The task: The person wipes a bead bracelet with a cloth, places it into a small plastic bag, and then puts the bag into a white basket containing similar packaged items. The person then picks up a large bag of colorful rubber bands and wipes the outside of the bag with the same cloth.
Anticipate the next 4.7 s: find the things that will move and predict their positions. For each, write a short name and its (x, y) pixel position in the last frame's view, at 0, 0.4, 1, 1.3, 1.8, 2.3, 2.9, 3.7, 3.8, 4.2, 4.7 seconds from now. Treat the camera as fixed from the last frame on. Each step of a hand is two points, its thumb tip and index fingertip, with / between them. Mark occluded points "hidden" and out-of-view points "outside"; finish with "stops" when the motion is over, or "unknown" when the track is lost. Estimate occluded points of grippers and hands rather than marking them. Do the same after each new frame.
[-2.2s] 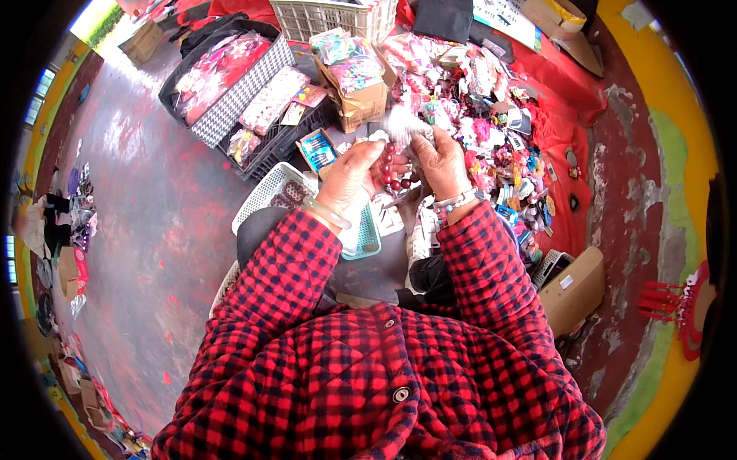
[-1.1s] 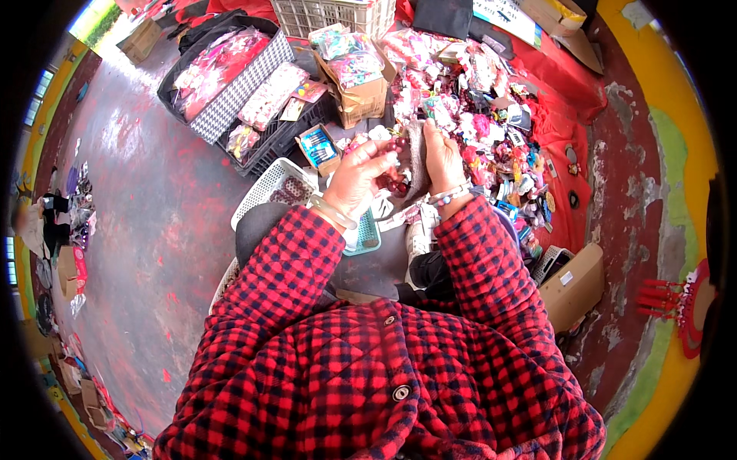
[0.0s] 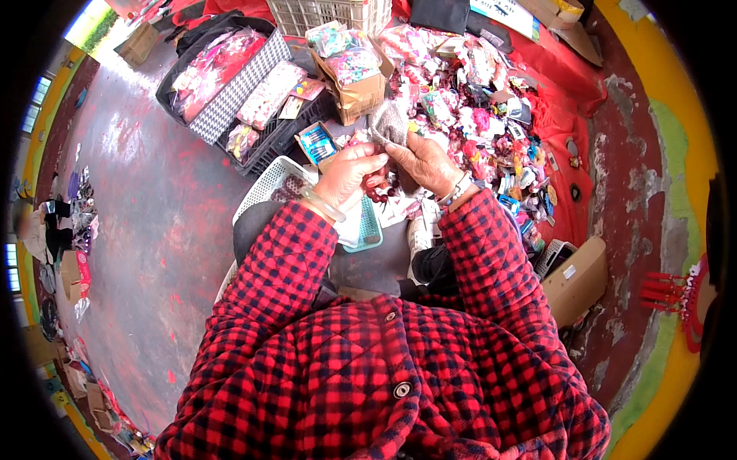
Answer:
dark red bead bracelet: (378, 182) (393, 157) (396, 157) (379, 165) (389, 159) (395, 157) (385, 164) (383, 162) (384, 165) (383, 176) (385, 162)
gray-brown cloth: (393, 138) (419, 156) (413, 167) (412, 154) (414, 161) (416, 157) (407, 153) (404, 168) (406, 169) (389, 127) (412, 169)
left hand: (382, 155)/(390, 154) (377, 146)/(385, 147) (391, 162)/(396, 153) (382, 155)/(390, 153) (384, 158)/(395, 152) (386, 157)/(396, 154) (366, 135)/(390, 151) (361, 134)/(383, 149) stops
right hand: (392, 145)/(390, 145) (428, 117)/(409, 123) (415, 126)/(402, 132) (418, 127)/(403, 130) (423, 120)/(405, 128) (420, 123)/(411, 136) (402, 133)/(405, 138) (403, 131)/(412, 143) (415, 123)/(411, 141) (391, 146)/(390, 143) (428, 117)/(416, 136)

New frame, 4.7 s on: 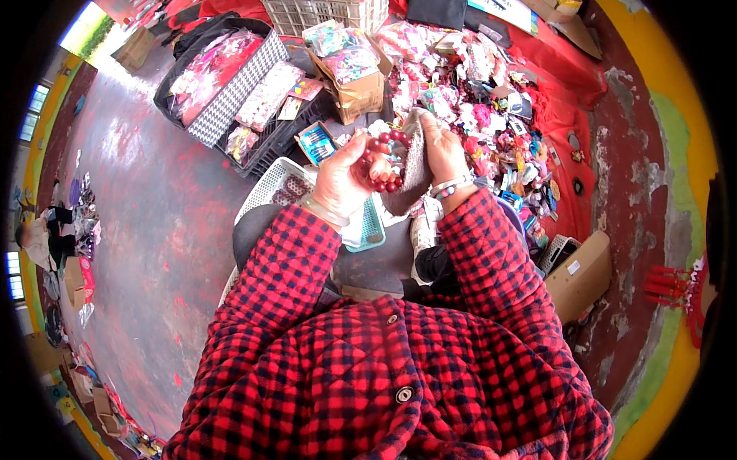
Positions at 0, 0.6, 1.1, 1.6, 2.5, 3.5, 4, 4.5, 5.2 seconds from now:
dark red bead bracelet: (386, 161) (386, 183) (357, 150) (328, 118) hidden (381, 174) (348, 141) hidden hidden
gray-brown cloth: (413, 167) (391, 140) (346, 137) (370, 141) (341, 126) (388, 147) (422, 125) (371, 129) (354, 130)
left hand: (356, 132)/(383, 145) (360, 135)/(404, 158) (343, 132)/(372, 118) (290, 119)/(324, 104) (334, 130)/(355, 123) (379, 143)/(381, 134) (324, 121)/(344, 107) (350, 140)/(379, 128) (315, 135)/(357, 117)
right hand: (429, 114)/(417, 133) (396, 129)/(395, 140) (365, 158)/(365, 128) (380, 153)/(376, 140) (349, 168)/(353, 142) (409, 121)/(385, 131) (465, 112)/(441, 104) (371, 142)/(375, 112) (347, 173)/(349, 131)

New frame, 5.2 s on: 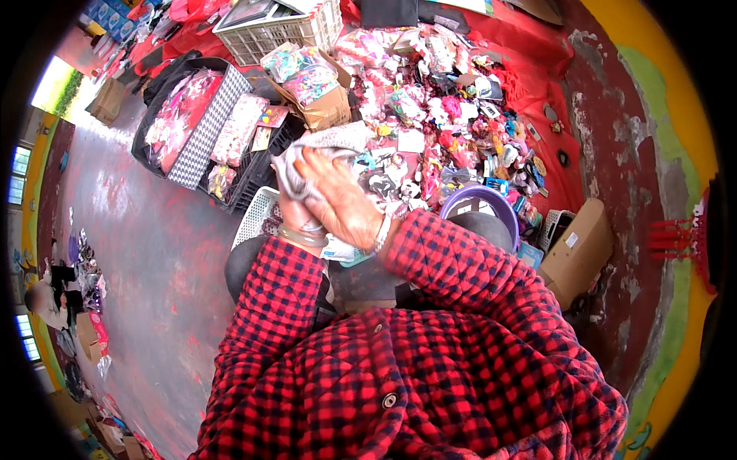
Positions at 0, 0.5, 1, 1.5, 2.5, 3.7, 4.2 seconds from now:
dark red bead bracelet: hidden hidden hidden (339, 174) (326, 194) (237, 190) (244, 187)
gray-brown cloth: (313, 155) (331, 162) (323, 169) (403, 135) (517, 316) hidden hidden
left hand: (279, 168)/(315, 141) (293, 164)/(337, 144) (286, 162)/(327, 142) (312, 157)/(338, 146) (319, 175)/(324, 174) (215, 180)/(225, 175) (224, 176)/(235, 170)
right hand: (316, 199)/(309, 157) (334, 160)/(333, 130) (323, 180)/(325, 148) (438, 93)/(399, 88) (539, 306)/(538, 300) (319, 238)/(310, 237) (306, 237)/(307, 238)

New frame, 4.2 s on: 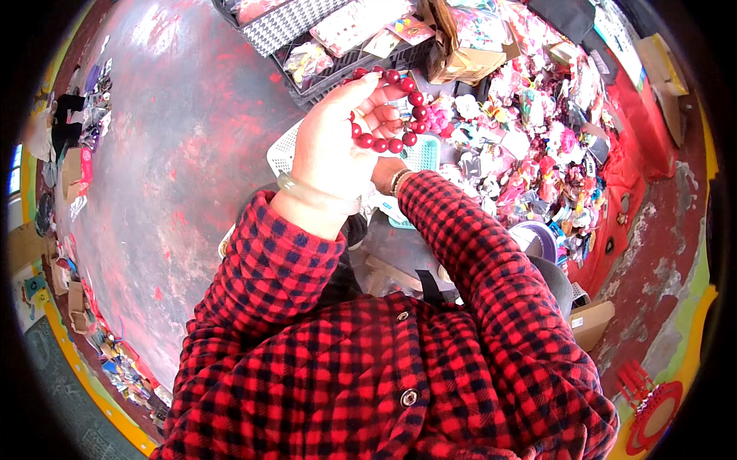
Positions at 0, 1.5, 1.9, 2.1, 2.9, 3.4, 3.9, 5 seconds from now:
dark red bead bracelet: (386, 110) (412, 110) (461, 152) (481, 171) (478, 189) (469, 199) (463, 201) (487, 131)
small clear plastic bag: hidden (532, 164) (535, 166) (534, 152) (521, 187) (519, 202) (512, 198) (500, 140)
left hand: (363, 77)/(384, 79) (426, 75)/(435, 71) (529, 183)/(532, 168) (516, 153)/(514, 151) (511, 169)/(506, 178) (510, 179)/(502, 191) (501, 188)/(488, 201) (494, 158)/(490, 162)
right hand: (371, 176)/(370, 176) (549, 175)/(543, 173) (540, 180)/(543, 162) (548, 167)/(567, 141) (541, 171)/(540, 169) (534, 184)/(531, 184) (525, 185)/(520, 182) (508, 173)/(506, 161)

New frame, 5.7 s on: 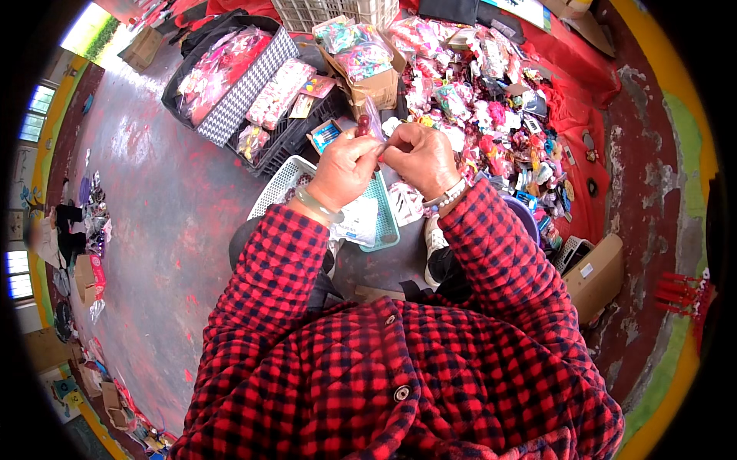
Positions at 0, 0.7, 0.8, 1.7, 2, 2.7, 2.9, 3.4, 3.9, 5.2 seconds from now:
dark red bead bracelet: (364, 127) (364, 132) (365, 132) (333, 125) (345, 127) (349, 160) (340, 134) (369, 116) (399, 163) (386, 130)
small clear plastic bag: (373, 123) (375, 129) (376, 129) (378, 125) (375, 126) (365, 114) (315, 92) (317, 100) (352, 108) (334, 109)
left hand: (376, 152)/(379, 149) (378, 153)/(376, 157) (378, 154)/(376, 157) (359, 147)/(358, 123) (362, 149)/(370, 125) (345, 125)/(351, 116) (313, 105)/(326, 95) (326, 109)/(347, 93) (345, 115)/(366, 108) (333, 118)/(342, 125)
right hand: (388, 150)/(393, 150) (391, 154)/(393, 150) (392, 154)/(394, 150) (388, 150)/(395, 150) (386, 151)/(393, 150) (397, 126)/(400, 126) (388, 130)/(387, 118) (401, 110)/(392, 110) (401, 115)/(394, 136) (378, 150)/(383, 125)

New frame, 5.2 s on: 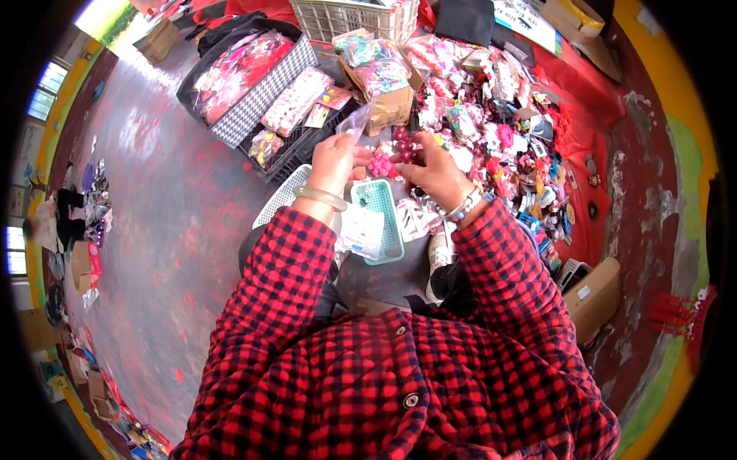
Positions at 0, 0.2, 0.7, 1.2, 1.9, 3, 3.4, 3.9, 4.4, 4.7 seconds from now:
dark red bead bracelet: (405, 147) (392, 147) (396, 158) (404, 157) (410, 166) (415, 165) (418, 162) (425, 147) (423, 158) (423, 164)
small clear plastic bag: (356, 122) (363, 131) (375, 134) (383, 131) (383, 141) (386, 137) (410, 165) (418, 169) (417, 178) (416, 180)
left hand: (355, 131)/(361, 139) (358, 142)/(352, 149) (370, 150)/(363, 133) (388, 161)/(380, 132) (394, 165)/(386, 133) (398, 164)/(391, 119) (404, 155)/(401, 135) (406, 157)/(415, 160) (401, 157)/(410, 159) (403, 160)/(408, 165)
right hand: (397, 167)/(402, 142) (400, 169)/(400, 138) (399, 167)/(407, 154) (407, 155)/(414, 152) (415, 150)/(418, 142) (420, 148)/(415, 141) (436, 168)/(423, 158) (445, 144)/(435, 145) (440, 155)/(433, 150) (444, 142)/(437, 128)

